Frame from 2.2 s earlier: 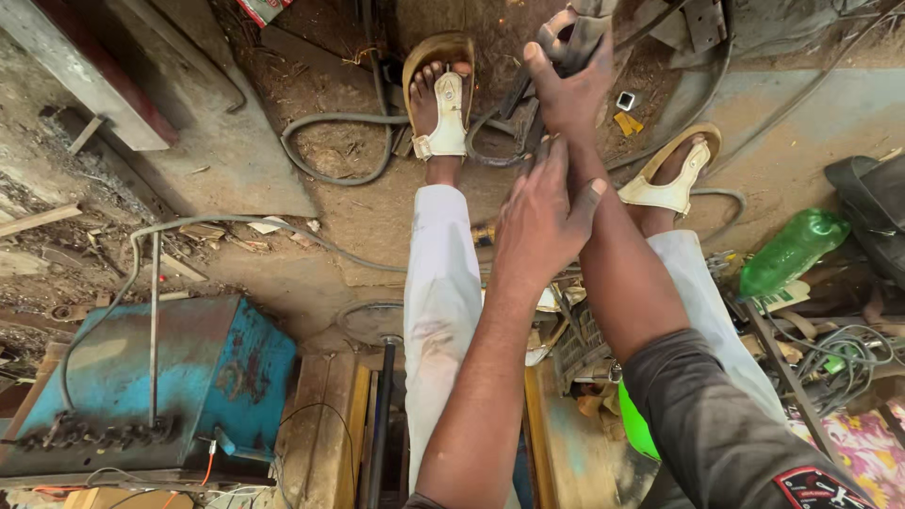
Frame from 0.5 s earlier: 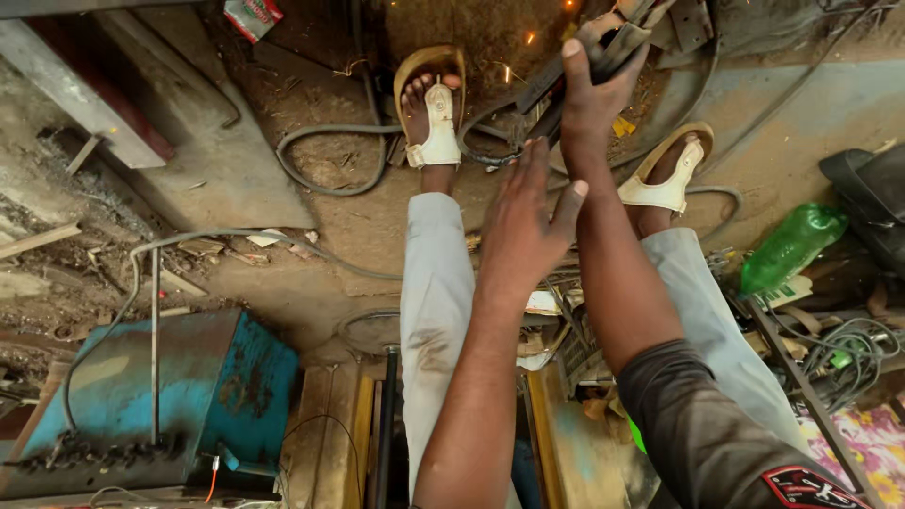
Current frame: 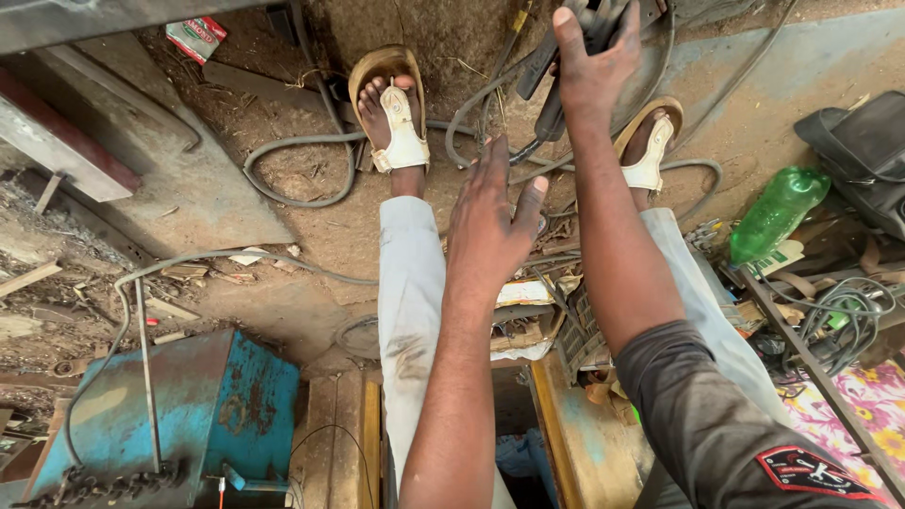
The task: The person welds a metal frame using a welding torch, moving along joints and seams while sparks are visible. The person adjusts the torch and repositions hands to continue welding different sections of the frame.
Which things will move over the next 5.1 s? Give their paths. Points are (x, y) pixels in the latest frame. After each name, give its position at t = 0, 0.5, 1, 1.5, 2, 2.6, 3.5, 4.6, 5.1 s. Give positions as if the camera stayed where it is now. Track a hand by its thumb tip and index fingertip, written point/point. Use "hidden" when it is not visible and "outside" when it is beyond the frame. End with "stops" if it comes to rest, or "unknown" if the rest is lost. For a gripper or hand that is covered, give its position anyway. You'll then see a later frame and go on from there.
right hand: (559, 18)/outside (547, 29)/outside (551, 29)/(600, 8) (554, 23)/outside (557, 18)/outside (552, 9)/outside (561, 11)/outside (573, 11)/outside (584, 12)/outside

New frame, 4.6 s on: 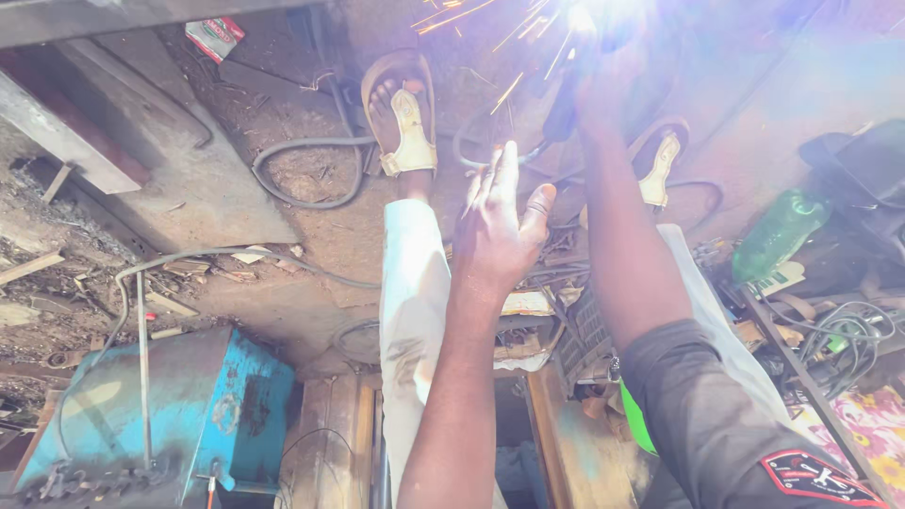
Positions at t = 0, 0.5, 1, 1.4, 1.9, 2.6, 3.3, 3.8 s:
welding electrode holder: (585, 57) (590, 50) (589, 57) (586, 60) (588, 60) (592, 64) (610, 44) (632, 69)
right hand: (584, 24)/(636, 2) (595, 25)/outside (578, 25)/(609, 13) (593, 33)/(633, 8) (573, 29)/(610, 6) (603, 35)/(605, 26) (562, 59)/(629, 11) (653, 36)/(629, 31)

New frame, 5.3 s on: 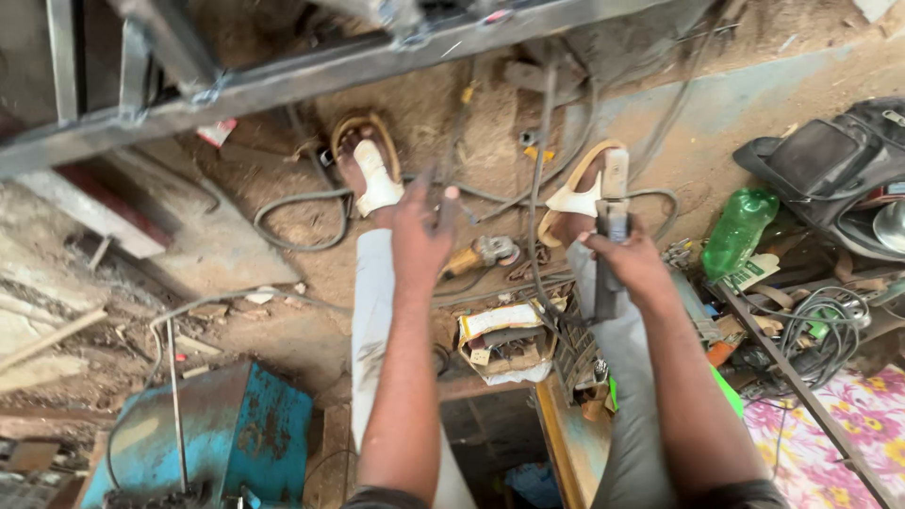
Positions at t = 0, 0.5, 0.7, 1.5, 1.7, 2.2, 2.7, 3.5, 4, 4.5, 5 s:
welding electrode holder: (612, 229) (652, 199) (670, 194) (623, 170) (615, 188) (747, 77) hidden outside (811, 218) (652, 242) (600, 245)
long welding rod: hidden hidden hidden hidden hidden hidden hidden hidden (703, 151) (536, 140) (644, 190)
left hand: (455, 192)/(435, 164) outside (544, 18)/(538, 8) (448, 162)/(443, 154) (414, 141)/(408, 132) (344, 115)/(342, 101) unknown
right hand: (588, 237)/(604, 213) (618, 226)/(643, 196) (634, 222)/(661, 189) (618, 195)/(612, 160) (634, 194)/(590, 186) (768, 143)/(719, 114) unknown

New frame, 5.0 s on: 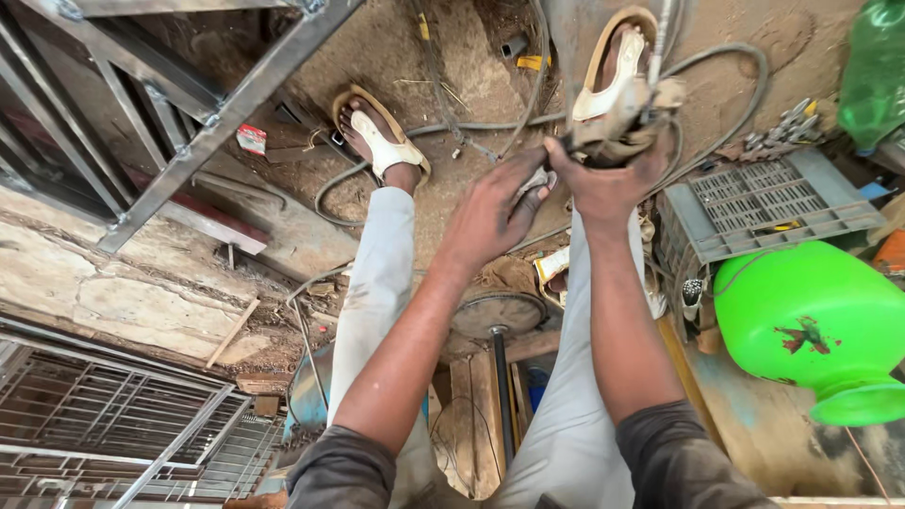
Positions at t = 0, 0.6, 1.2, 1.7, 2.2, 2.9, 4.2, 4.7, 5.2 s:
welding electrode holder: (615, 134) (706, 104) (611, 98) (613, 86) (668, 83) (657, 88) (606, 90) stops
long welding rod: (662, 35) outside outside outside outside outside outside outside outside
left hand: (543, 194)/(544, 152) (609, 185)/(602, 122) (551, 157)/(550, 122) (559, 142)/(556, 113) (593, 144)/(587, 107) (590, 146)/(581, 114) (567, 152)/(573, 116) (569, 153)/(572, 124) (569, 151)/(570, 125)
right hand: (554, 145)/(628, 119) (653, 98)/(760, 84) (553, 122)/(624, 70) (558, 114)/(639, 53) (604, 99)/(663, 68) (596, 109)/(660, 68) (560, 123)/(620, 81) (564, 116)/(626, 76) (565, 118)/(630, 69)

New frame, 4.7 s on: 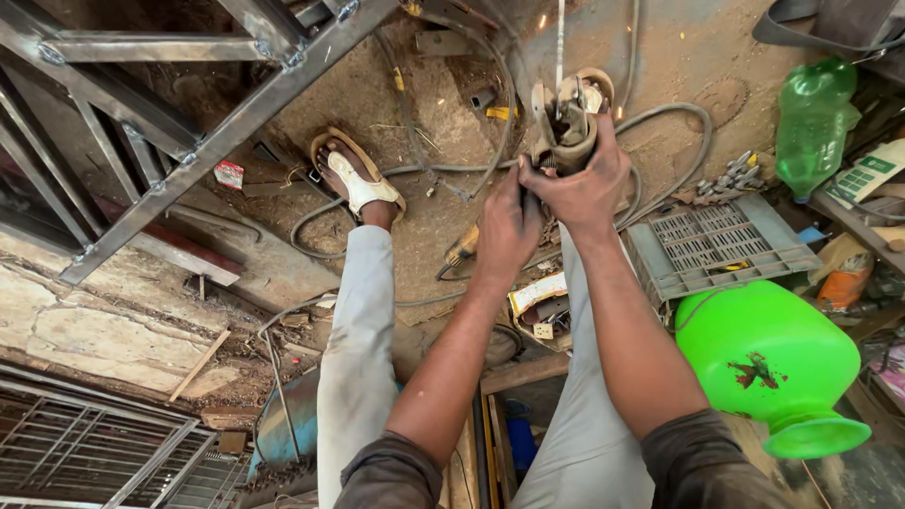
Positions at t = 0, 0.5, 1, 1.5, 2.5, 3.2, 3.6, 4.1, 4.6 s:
welding electrode holder: (563, 134) (559, 134) (626, 127) (543, 134) (556, 136) (563, 133) stops
long welding rod: (560, 42) (554, 38) (658, 14) (533, 37) (544, 37) (554, 30) (548, 26) (550, 28) hidden
left hand: (525, 189)/(527, 163) (525, 187)/(526, 164) (546, 192)/(542, 160) (514, 196)/(518, 178) (520, 193)/(523, 172) (522, 193)/(524, 163) stops
right hand: (519, 157)/(572, 123) (521, 158)/(576, 118) (564, 145)/(604, 118) (504, 163)/(556, 121) (514, 163)/(566, 117) (517, 160)/(566, 124) (518, 162)/(565, 127) (518, 159)/(570, 119) (521, 165)/(575, 122)

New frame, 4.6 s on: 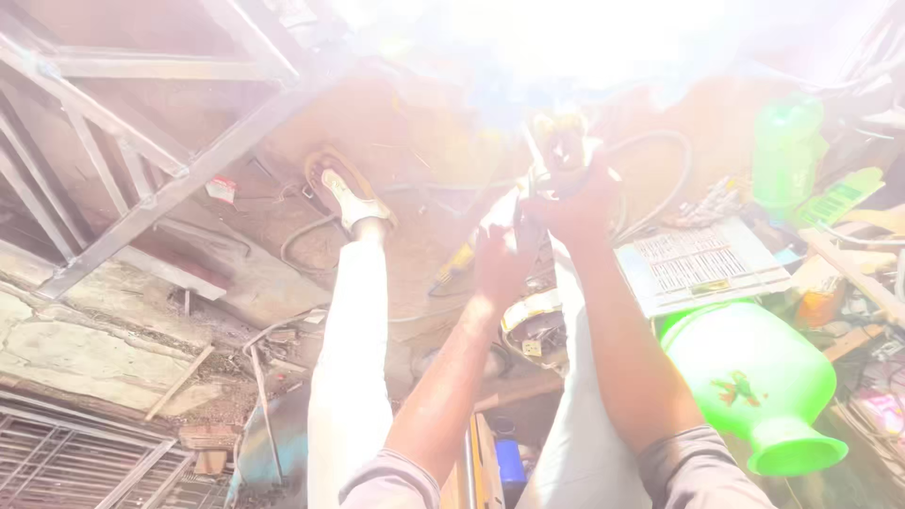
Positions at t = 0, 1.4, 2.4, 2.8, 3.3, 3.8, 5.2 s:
left hand: (524, 211)/(527, 188) (524, 210)/(527, 183) (524, 206)/(525, 179) (527, 206)/(527, 182) (522, 209)/(522, 180) (524, 209)/(525, 183) (554, 235)/(523, 175)

